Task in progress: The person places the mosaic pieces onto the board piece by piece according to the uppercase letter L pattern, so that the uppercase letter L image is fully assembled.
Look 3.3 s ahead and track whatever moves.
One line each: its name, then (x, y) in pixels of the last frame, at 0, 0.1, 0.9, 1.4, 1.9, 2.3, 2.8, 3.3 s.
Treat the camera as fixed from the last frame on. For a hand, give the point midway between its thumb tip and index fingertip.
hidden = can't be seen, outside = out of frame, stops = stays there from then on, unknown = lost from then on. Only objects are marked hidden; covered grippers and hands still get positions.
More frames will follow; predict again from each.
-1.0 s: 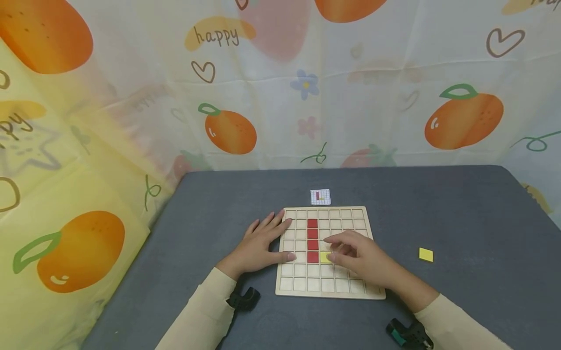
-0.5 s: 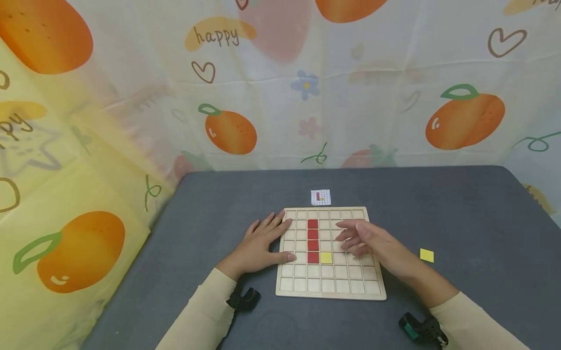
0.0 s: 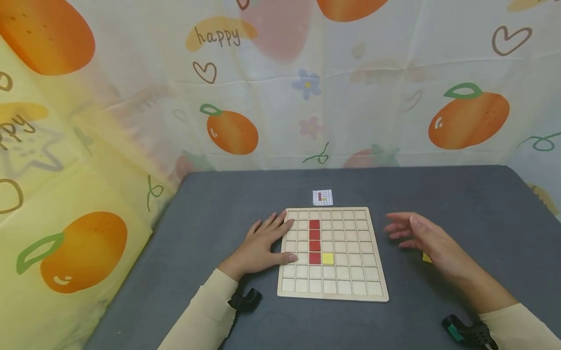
yellow square mosaic tile: (427, 258) (427, 258) (429, 257) (428, 253) (424, 249) (395, 256) (368, 259) hidden
right hand: (390, 217) (401, 216) (414, 242) (414, 253) (408, 250) (387, 251) (361, 255) unknown

